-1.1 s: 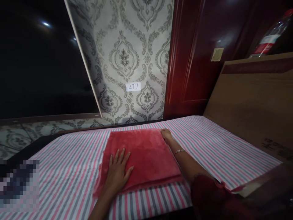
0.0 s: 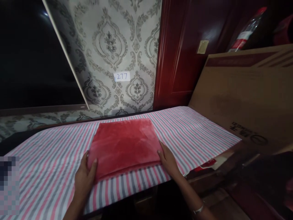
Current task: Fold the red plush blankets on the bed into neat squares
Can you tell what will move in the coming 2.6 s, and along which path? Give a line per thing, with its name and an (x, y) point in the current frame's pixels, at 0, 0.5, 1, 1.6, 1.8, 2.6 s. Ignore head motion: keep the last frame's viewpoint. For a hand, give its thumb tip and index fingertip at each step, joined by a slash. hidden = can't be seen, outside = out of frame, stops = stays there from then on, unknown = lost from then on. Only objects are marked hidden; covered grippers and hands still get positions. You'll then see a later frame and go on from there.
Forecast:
red plush blanket: (125, 146) (124, 148) (123, 146) (129, 131) (136, 135) (138, 149)
left hand: (96, 159)/(88, 152) (93, 153)/(87, 150) (93, 149)/(93, 143) (93, 124)/(91, 113) (103, 131)/(97, 118) (115, 146)/(106, 140)
right hand: (158, 151)/(158, 141) (157, 149)/(158, 141) (158, 143)/(156, 132) (178, 121)/(174, 116) (181, 131)/(178, 124) (171, 143)/(169, 134)

